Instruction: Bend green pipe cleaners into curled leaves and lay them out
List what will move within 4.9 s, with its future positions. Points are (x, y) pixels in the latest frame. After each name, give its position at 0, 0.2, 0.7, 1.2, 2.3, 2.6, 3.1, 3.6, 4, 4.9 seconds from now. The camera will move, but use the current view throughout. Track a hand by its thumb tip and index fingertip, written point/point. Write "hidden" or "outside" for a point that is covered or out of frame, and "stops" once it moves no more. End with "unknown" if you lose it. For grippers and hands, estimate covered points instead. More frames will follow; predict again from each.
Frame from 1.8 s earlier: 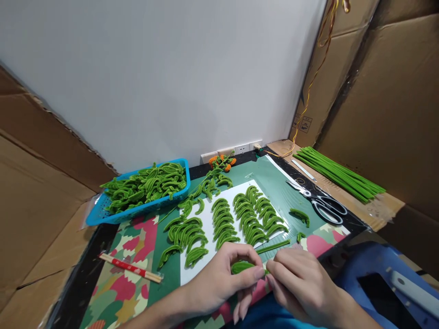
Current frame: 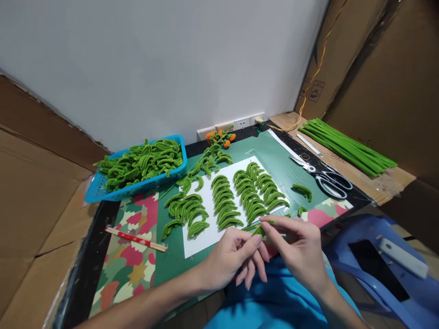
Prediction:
green pipe cleaner leaf: (261, 229) (256, 230) (246, 238) (245, 240) (258, 237) (256, 237) (254, 250) (256, 252) (254, 248) (296, 204)
left hand: (264, 234)/(263, 263) (264, 232)/(263, 269) (263, 238)/(257, 273) (265, 245)/(255, 278) (259, 242)/(255, 275) (257, 246)/(250, 281) (254, 255)/(251, 284) (255, 260)/(247, 288) (254, 256)/(247, 280) (257, 258)/(249, 275)
right hand: (263, 224)/(257, 222) (267, 230)/(254, 222) (265, 239)/(250, 231) (268, 238)/(253, 229) (265, 234)/(260, 226) (264, 235)/(259, 229) (264, 247)/(257, 241) (266, 251)/(257, 246) (270, 246)/(258, 251) (310, 200)/(303, 200)

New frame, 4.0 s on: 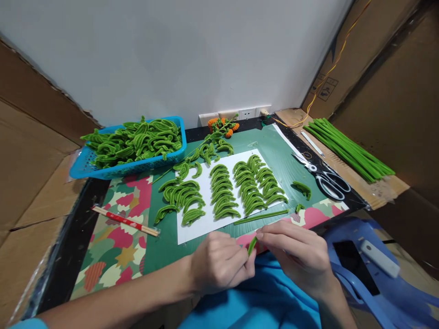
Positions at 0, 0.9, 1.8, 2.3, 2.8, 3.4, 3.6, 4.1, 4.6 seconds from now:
green pipe cleaner leaf: (254, 241) (298, 201) (299, 204) stops
long green pipe cleaner: (261, 218) (261, 218) (262, 215) (251, 230) (256, 235) (261, 226) (261, 219) (265, 217) (265, 209)
left hand: (250, 249)/(240, 272) (252, 251)/(242, 267) (253, 253)/(243, 269) (249, 256)/(268, 245) (249, 237)/(252, 243) (256, 229)/(256, 242) (256, 224)/(256, 236) (261, 235)/(261, 242) (260, 231)/(255, 244)
right hand: (268, 240)/(257, 244) (309, 199)/(303, 198) (297, 209)/(287, 206) (262, 226)/(259, 230) (268, 233)/(262, 234) (272, 221)/(266, 229) (271, 214)/(264, 227) (271, 237)/(259, 229) (278, 218)/(283, 210)

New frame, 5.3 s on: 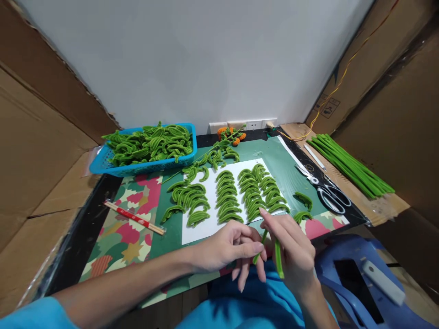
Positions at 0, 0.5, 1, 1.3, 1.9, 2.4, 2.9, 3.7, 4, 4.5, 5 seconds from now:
long green pipe cleaner: (273, 239) (261, 251) (262, 241) (250, 216) (249, 263) (249, 256) (236, 256) (240, 243) (243, 244) (243, 244) (232, 246)
left hand: (268, 246)/(262, 261) (266, 257)/(266, 267) (267, 256)/(265, 270) (261, 238)/(260, 255) (265, 249)/(264, 256) (266, 250)/(258, 275) (260, 247)/(252, 270) (263, 233)/(255, 251) (262, 233)/(255, 252) (259, 230)/(254, 250) (248, 247)/(234, 258)
right hand: (270, 233)/(264, 212) (265, 233)/(255, 218) (265, 225)/(255, 207) (266, 228)/(264, 206) (276, 257)/(275, 263) (270, 248)/(268, 261) (265, 238)/(264, 252) (267, 225)/(264, 233) (261, 224)/(259, 231) (263, 223)/(258, 225) (261, 236)/(261, 247)

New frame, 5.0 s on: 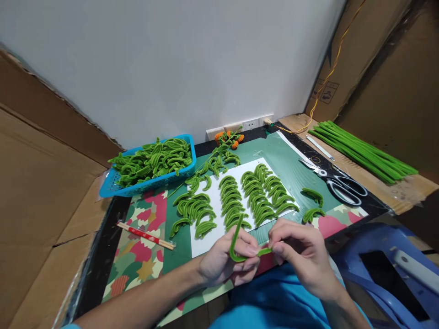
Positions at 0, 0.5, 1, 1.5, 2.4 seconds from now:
long green pipe cleaner: (240, 256) (249, 242) (261, 243) (264, 232) (265, 239)
left hand: (257, 255)/(244, 267) (240, 213)/(267, 240) (254, 221)/(248, 248) (258, 227)/(248, 248) (260, 230)/(259, 243)
right hand: (269, 242)/(270, 254) (279, 237)/(280, 246) (278, 232)/(276, 239) (267, 234)/(267, 228) (273, 228)/(264, 231)

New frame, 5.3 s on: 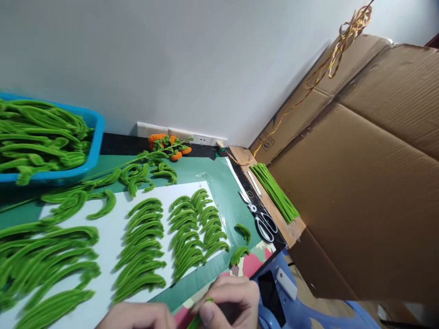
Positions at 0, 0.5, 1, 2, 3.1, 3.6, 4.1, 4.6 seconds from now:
long green pipe cleaner: hidden hidden (191, 323) (194, 314) (167, 316) outside (144, 319) (149, 311)
black and white scissors: (258, 216) (258, 216) (258, 216) (258, 216) (261, 219) (260, 227) (219, 284) (217, 286)

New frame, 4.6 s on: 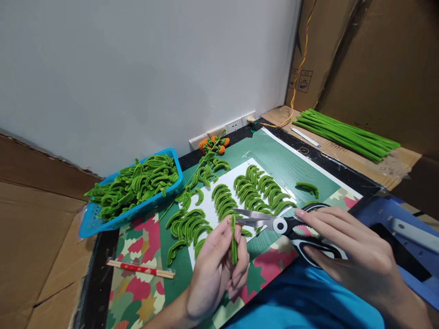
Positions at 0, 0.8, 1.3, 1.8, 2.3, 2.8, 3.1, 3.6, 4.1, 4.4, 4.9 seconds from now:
long green pipe cleaner: (234, 239) (239, 224) (235, 222) (239, 224) (241, 224) (241, 225) (242, 226) (244, 226) (244, 222) hidden hidden
black and white scissors: (289, 228) (276, 231) (272, 230) (269, 232) (267, 235) (267, 237) (266, 236) (266, 236) (267, 232) (307, 203) (330, 174)
left hand: (232, 224)/(237, 242) (243, 220)/(239, 222) (239, 219)/(239, 228) (244, 220)/(240, 230) (249, 223)/(244, 238) (251, 225)/(245, 234) (251, 225)/(246, 235) (252, 224)/(248, 236) (251, 222)/(245, 229) (251, 222)/(252, 229) (265, 255)/(275, 248)
right hand: (306, 235)/(296, 212) (293, 237)/(281, 221) (291, 237)/(279, 220) (283, 241)/(273, 220) (278, 241)/(266, 220) (277, 245)/(266, 223) (278, 241)/(266, 222) (275, 244)/(264, 222) (284, 238)/(266, 218) (315, 216)/(307, 188) (340, 182)/(331, 165)

